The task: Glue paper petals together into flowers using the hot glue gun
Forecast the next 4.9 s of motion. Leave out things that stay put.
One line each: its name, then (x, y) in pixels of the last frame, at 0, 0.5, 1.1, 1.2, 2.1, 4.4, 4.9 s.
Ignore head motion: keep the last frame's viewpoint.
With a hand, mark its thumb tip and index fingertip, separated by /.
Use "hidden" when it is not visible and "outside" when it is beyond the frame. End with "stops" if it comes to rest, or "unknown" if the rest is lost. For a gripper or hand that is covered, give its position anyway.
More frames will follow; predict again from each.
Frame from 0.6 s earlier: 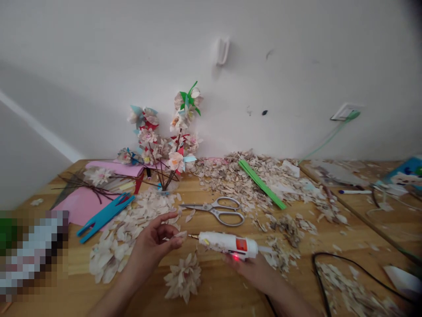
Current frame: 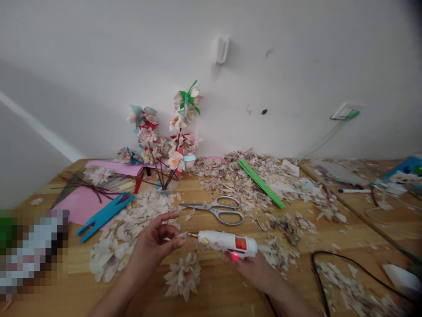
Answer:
white hot glue gun: (229, 244) (230, 244) (230, 244) (230, 245) (229, 230) (236, 236) (236, 236)
layered white paper flower: (183, 276) (183, 276) (183, 276) (183, 276) (183, 276) hidden (223, 246)
small white paper petal: (182, 235) (183, 235) (183, 236) (183, 235) (176, 231) (173, 241) (190, 237)
left hand: (185, 237)/(179, 215) (184, 237)/(178, 216) (184, 238)/(177, 216) (184, 237)/(177, 216) (179, 232)/(171, 213) (173, 247)/(173, 223) (192, 242)/(184, 213)
right hand: (219, 256)/(210, 243) (219, 258)/(210, 244) (219, 258)/(211, 244) (219, 258)/(211, 244) (226, 241)/(224, 225) unknown

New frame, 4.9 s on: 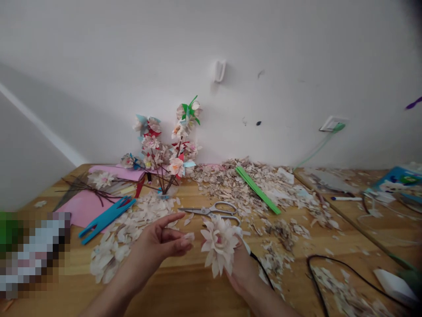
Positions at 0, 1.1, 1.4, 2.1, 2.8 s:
layered white paper flower: (220, 245) (222, 265) (219, 265) (213, 257) (209, 245)
small white paper petal: (189, 237) (198, 261) (200, 259) (197, 253) hidden
left hand: (192, 240)/(184, 215) (201, 256)/(195, 220) (203, 259)/(194, 223) (198, 246)/(191, 219) (185, 224)/(183, 214)
right hand: (215, 232)/(207, 229) (210, 253)/(214, 261) (210, 243)/(209, 254) (209, 241)/(204, 241) (206, 240)/(205, 236)

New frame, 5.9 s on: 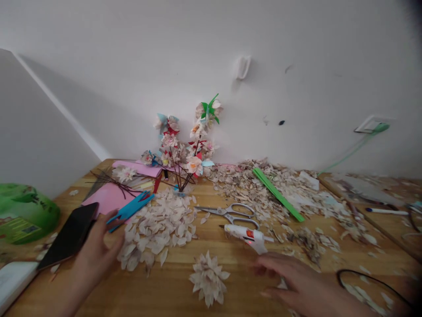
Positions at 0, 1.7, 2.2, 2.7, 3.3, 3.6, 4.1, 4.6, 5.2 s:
right hand: (264, 291)/(249, 269) (241, 244)/(239, 238) stops

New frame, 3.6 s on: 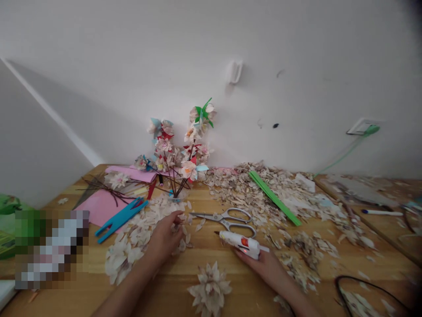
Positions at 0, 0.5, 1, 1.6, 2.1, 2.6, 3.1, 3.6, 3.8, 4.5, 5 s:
white hot glue gun: (241, 242) (241, 242) (241, 242) (240, 243) (242, 243) (244, 242) (238, 258) (235, 262) stops
left hand: (180, 228)/(184, 213) (177, 225)/(173, 209) (178, 224)/(177, 212) (165, 260)/(181, 236) (171, 241)/(166, 225) (171, 239)/(169, 227) (187, 246)/(180, 232) stops
right hand: (237, 251)/(233, 244) (237, 250)/(233, 244) (238, 251)/(233, 245) (237, 252)/(233, 245) (237, 251)/(235, 247) (238, 249)/(235, 244) (232, 267)/(232, 268) (227, 274)/(225, 271) (225, 276)/(222, 265) (225, 272)/(222, 260) (224, 273)/(222, 265)

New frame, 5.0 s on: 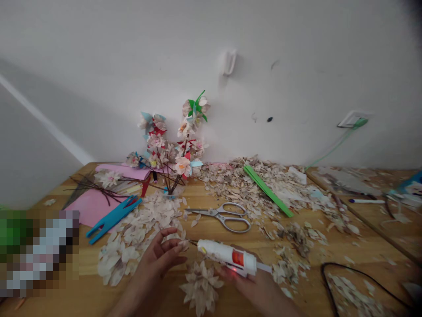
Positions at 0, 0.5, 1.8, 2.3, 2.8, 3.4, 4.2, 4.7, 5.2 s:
white hot glue gun: (228, 256) (229, 250) (236, 235) stops
layered white paper flower: (202, 287) (202, 287) (202, 287) (199, 289) (212, 286) (216, 284) (217, 291) (216, 290) (216, 285)
small white paper petal: (185, 244) (186, 244) (170, 238) (171, 238) (169, 233) (174, 229) (198, 274) (199, 276) hidden
left hand: (182, 244)/(175, 232) (182, 245)/(175, 230) (166, 240)/(163, 228) (167, 237)/(163, 227) (163, 234)/(161, 218) (170, 229)/(167, 213) (198, 278)/(199, 252) (199, 278)/(200, 251) (196, 258)/(197, 246)
right hand: (219, 268)/(217, 260) (221, 259)/(216, 250) (226, 279)/(207, 237) (215, 286)/(196, 243) (210, 277)/(209, 233) (212, 271)/(215, 252) (215, 280)/(217, 255) (215, 279)/(216, 256) (215, 275)/(217, 253)

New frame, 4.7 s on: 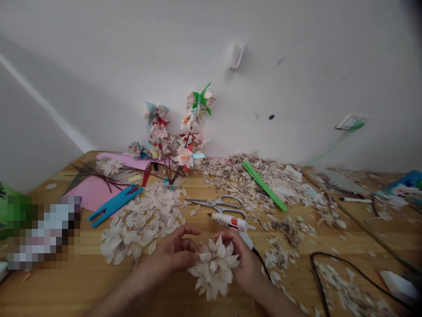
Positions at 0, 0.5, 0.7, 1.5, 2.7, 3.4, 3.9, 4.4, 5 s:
layered white paper flower: (214, 267) (214, 263) (214, 260) (212, 258) (213, 251) (209, 250) (196, 257) (193, 256) (193, 256)
left hand: (199, 257)/(199, 235) (196, 240)/(197, 230) (193, 235)/(195, 227) (192, 241)/(191, 222) (191, 246)/(185, 218) (183, 229)/(183, 215) (155, 202)/(151, 193) (161, 225)/(167, 206) (175, 235)/(183, 213)
right hand: (213, 260)/(214, 240) (213, 257)/(215, 238) (212, 256)/(217, 237) (211, 254)/(215, 237) (211, 249)/(219, 226) (212, 247)/(216, 223) (207, 258)/(199, 226) (228, 260)/(214, 225) (241, 239)/(238, 220)

